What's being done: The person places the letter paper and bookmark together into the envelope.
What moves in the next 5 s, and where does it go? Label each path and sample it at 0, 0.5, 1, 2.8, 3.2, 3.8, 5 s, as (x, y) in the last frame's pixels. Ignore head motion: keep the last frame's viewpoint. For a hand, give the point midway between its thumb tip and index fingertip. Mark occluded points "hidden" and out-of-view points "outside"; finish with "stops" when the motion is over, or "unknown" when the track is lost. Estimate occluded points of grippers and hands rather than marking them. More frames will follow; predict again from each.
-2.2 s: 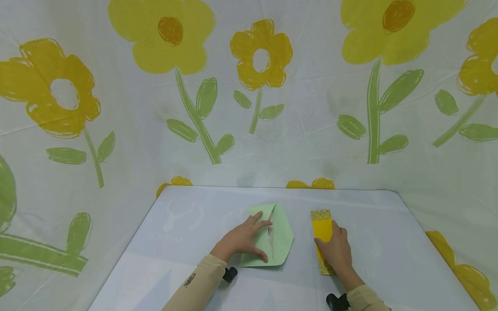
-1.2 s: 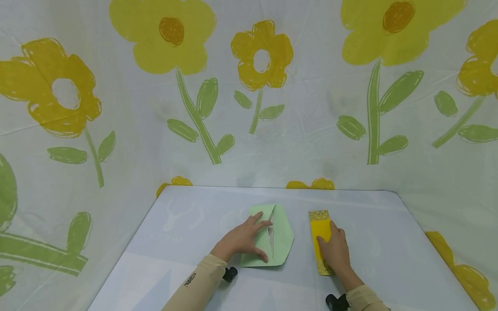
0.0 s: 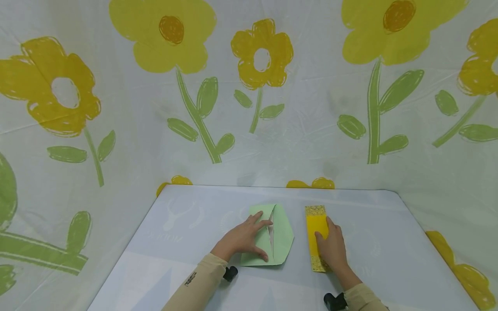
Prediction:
yellow bookmark with patterned ends: (318, 238) (313, 236) (308, 234) (296, 231) (294, 231) (292, 231) (287, 232)
right hand: (323, 227) (319, 224) (314, 223) (301, 219) (299, 219) (296, 219) (292, 220)

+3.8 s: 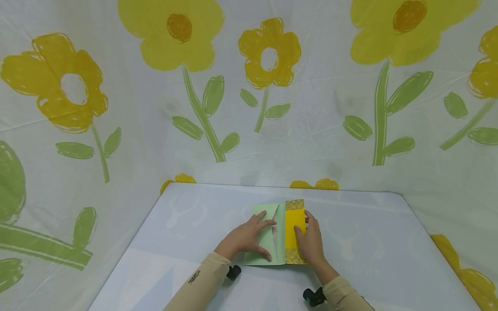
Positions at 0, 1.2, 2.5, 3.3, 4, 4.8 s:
yellow bookmark with patterned ends: (296, 232) (291, 233) (289, 233) stops
right hand: (300, 219) (296, 221) (293, 221) stops

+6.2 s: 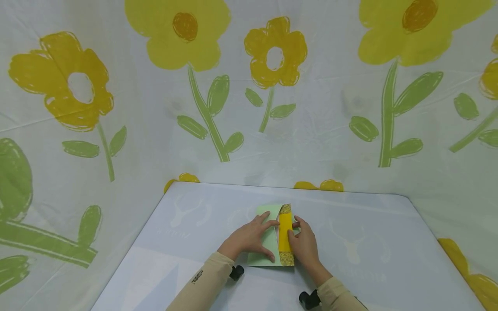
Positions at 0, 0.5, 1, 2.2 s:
right hand: (291, 224) (287, 225) (287, 227) (280, 227)

